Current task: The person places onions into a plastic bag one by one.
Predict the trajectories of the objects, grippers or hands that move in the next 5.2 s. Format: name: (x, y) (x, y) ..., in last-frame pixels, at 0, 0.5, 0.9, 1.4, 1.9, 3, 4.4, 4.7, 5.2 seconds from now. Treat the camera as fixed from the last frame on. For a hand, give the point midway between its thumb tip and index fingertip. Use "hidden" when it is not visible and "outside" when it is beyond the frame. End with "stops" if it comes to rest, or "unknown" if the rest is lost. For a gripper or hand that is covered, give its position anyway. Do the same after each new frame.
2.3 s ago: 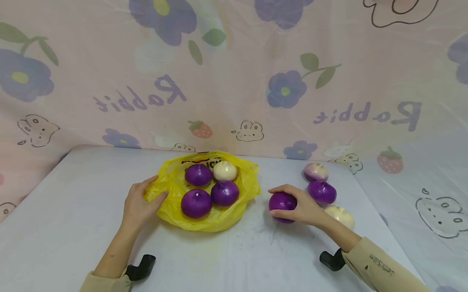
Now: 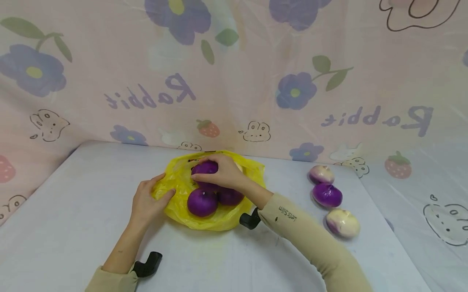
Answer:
purple onion: (208, 175) (193, 176) (184, 179) (184, 184) stops
right hand: (197, 171) (182, 170) (174, 172) (182, 175) (191, 183) (231, 171) (295, 163) (301, 161) (311, 161)

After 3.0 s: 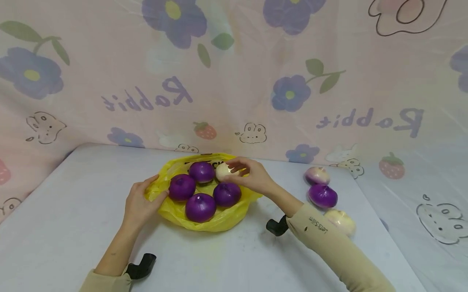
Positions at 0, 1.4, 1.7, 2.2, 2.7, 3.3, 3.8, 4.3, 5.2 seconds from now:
pinkish-white onion: (317, 176) (317, 176) (317, 176) (317, 176) (317, 176) (317, 176) (315, 173) (314, 170) (296, 155)
right hand: (228, 172) (291, 164) (297, 162) (307, 162) (314, 164) (317, 166) (322, 170) (319, 168) (301, 154)

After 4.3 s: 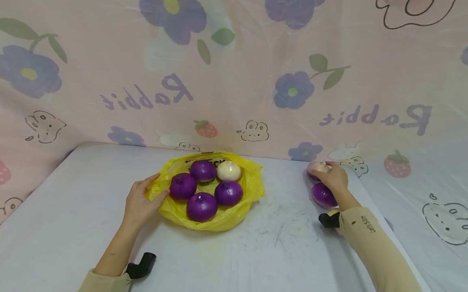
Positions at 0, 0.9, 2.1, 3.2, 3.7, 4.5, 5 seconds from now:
pinkish-white onion: (317, 170) (299, 156) (264, 159) (221, 170) (210, 178) (208, 182) (208, 186)
right hand: (323, 166) (304, 152) (268, 155) (223, 168) (210, 177) (207, 183) (209, 186)

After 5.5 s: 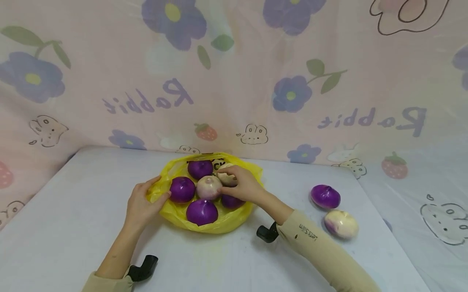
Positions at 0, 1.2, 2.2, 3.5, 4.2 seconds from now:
purple onion: (325, 196) (325, 196) (324, 197) (318, 190) (307, 171)
right hand: (220, 182) (277, 174) (317, 184) (318, 187) (308, 169)

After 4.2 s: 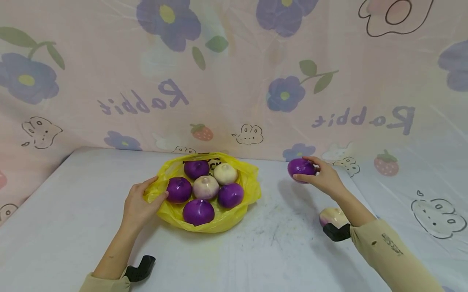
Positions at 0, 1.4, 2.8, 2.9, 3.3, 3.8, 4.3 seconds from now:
purple onion: (301, 170) (260, 164) (220, 173) stops
right hand: (302, 167) (260, 162) (217, 171) (217, 171) (217, 171) (232, 168) (253, 169)

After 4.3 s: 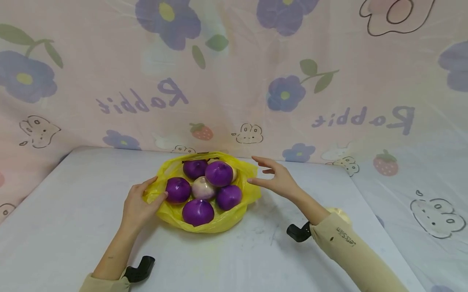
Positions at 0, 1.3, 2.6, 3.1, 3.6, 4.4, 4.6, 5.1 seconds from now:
cream onion with purple patch: (339, 217) (339, 217) (333, 219) (332, 218) (320, 208) (302, 193) (297, 192) (278, 185)
right hand: (253, 169) (299, 188) (325, 210) (328, 217) (316, 207) (297, 192) (291, 191) (272, 185)

